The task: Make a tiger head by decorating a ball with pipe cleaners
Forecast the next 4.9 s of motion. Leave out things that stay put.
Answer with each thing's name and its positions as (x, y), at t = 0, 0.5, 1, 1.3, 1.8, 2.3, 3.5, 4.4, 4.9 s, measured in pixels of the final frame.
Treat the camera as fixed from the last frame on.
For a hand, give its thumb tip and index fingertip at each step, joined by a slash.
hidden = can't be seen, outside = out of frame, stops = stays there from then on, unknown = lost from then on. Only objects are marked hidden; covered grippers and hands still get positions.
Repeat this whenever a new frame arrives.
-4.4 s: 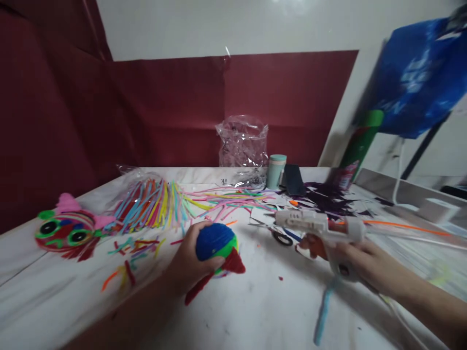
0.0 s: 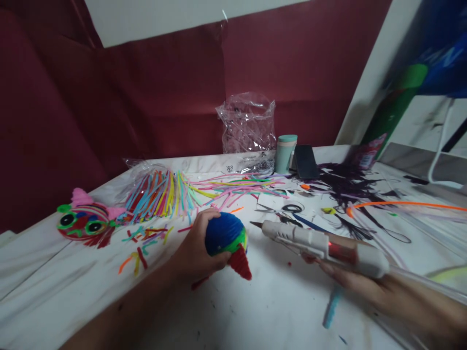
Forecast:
multicolored pipe cleaner tiger head with red ears: (225, 240) (231, 239) (235, 240) (225, 234) (226, 241) (231, 242) (228, 238) (229, 242) (231, 238)
white hot glue gun: (321, 246) (310, 243) (318, 237) (314, 226) (313, 220) (323, 211) hidden (337, 213) (337, 213)
left hand: (228, 253)/(221, 217) (235, 250)/(231, 221) (234, 251)/(232, 222) (231, 236)/(224, 216) (225, 227)/(226, 214) (229, 236)/(230, 217) (225, 230)/(226, 211) (227, 242)/(231, 217) (224, 229)/(226, 213)
right hand: (320, 260)/(319, 269) (312, 261)/(297, 258) (316, 252)/(310, 253) (317, 245)/(303, 238) (313, 236)/(299, 233) (315, 222)/(306, 225) unknown

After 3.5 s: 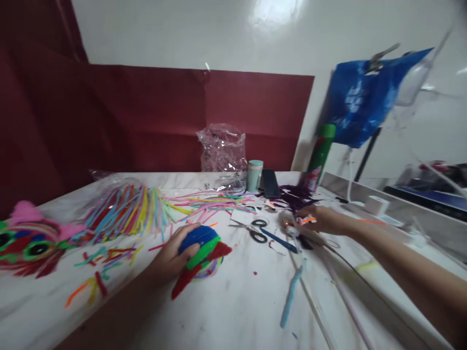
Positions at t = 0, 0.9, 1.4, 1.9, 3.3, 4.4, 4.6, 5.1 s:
multicolored pipe cleaner tiger head with red ears: (201, 252) (201, 256) (203, 252) (209, 251) (213, 252) (210, 251) (209, 254) (210, 257)
left hand: (197, 243)/(200, 227) (199, 255)/(204, 232) (197, 242)/(200, 228) (203, 277)/(200, 225) (174, 230)/(177, 236) (182, 244)/(180, 254) (182, 243)/(182, 245) (213, 286)/(205, 236)

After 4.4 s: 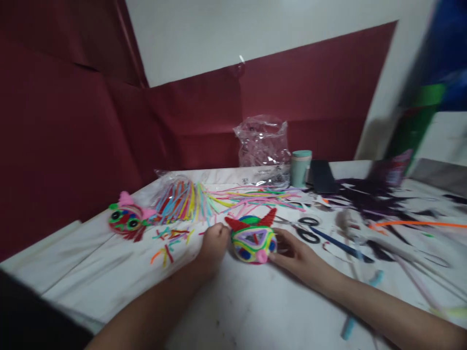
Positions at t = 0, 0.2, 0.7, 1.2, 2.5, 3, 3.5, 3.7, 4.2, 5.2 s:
multicolored pipe cleaner tiger head with red ears: (252, 240) (251, 243) (253, 245) (251, 242) (253, 245) (255, 247) (254, 248) (254, 247) (255, 247) (261, 251)
left hand: (226, 230)/(225, 238) (226, 229)/(226, 231) (258, 271)/(247, 225) (253, 257)/(245, 219) (258, 267)/(252, 224) (258, 269)/(256, 228) (260, 271)/(256, 229) (259, 269)/(255, 227) (261, 268)/(257, 228) (271, 274)/(264, 233)
right hand: (265, 254)/(262, 234) (266, 255)/(263, 236) (266, 263)/(265, 240) (265, 262)/(263, 238) (289, 252)/(274, 251) (277, 271)/(259, 266) (272, 272)/(257, 264) (274, 269)/(257, 263) (272, 264)/(257, 264) (271, 261)/(267, 247)

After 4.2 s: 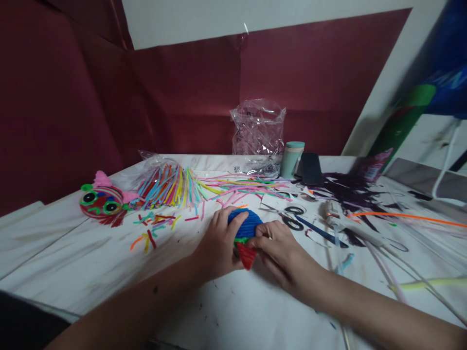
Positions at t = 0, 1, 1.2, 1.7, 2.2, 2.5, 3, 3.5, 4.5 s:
multicolored pipe cleaner tiger head with red ears: (245, 233) (251, 238) (251, 239) (251, 237) (249, 236) (247, 235) (242, 228) (239, 225) (238, 226)
left hand: (250, 254)/(249, 215) (259, 260)/(255, 220) (258, 259)/(256, 220) (255, 260)/(255, 219) (254, 260)/(254, 217) (252, 259)/(250, 215) (246, 246)/(239, 207) (244, 241)/(235, 204) (242, 233)/(235, 212)
right hand: (261, 251)/(247, 251) (261, 247)/(259, 234) (263, 249)/(262, 237) (264, 240)/(264, 231) (267, 233)/(274, 236) (267, 225)/(274, 234) (275, 217)/(275, 230) (283, 215)/(285, 228) (259, 253)/(258, 256)

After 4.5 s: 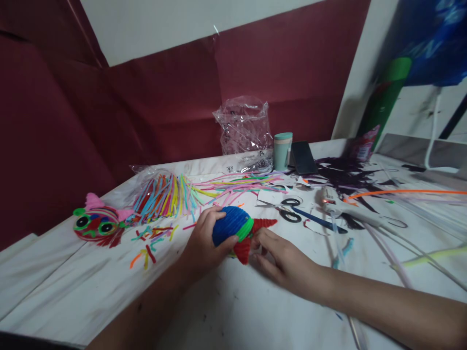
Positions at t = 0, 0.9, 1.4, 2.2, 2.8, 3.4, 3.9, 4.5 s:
multicolored pipe cleaner tiger head with red ears: (231, 230) (231, 230) (233, 234) (232, 230) (233, 230) (231, 229) (240, 224) (234, 222)
left hand: (236, 237)/(227, 216) (230, 232)/(227, 214) (240, 257)/(230, 212) (239, 251)/(229, 208) (239, 252)/(231, 210) (236, 255)/(223, 206) (225, 227)/(224, 209) (242, 239)/(225, 204)
right hand: (256, 254)/(255, 258) (258, 255)/(250, 243) (258, 242)/(253, 228) (267, 240)/(259, 226) (262, 249)/(250, 234) (270, 218)/(274, 224) (256, 235)/(256, 223) (264, 223)/(270, 229)

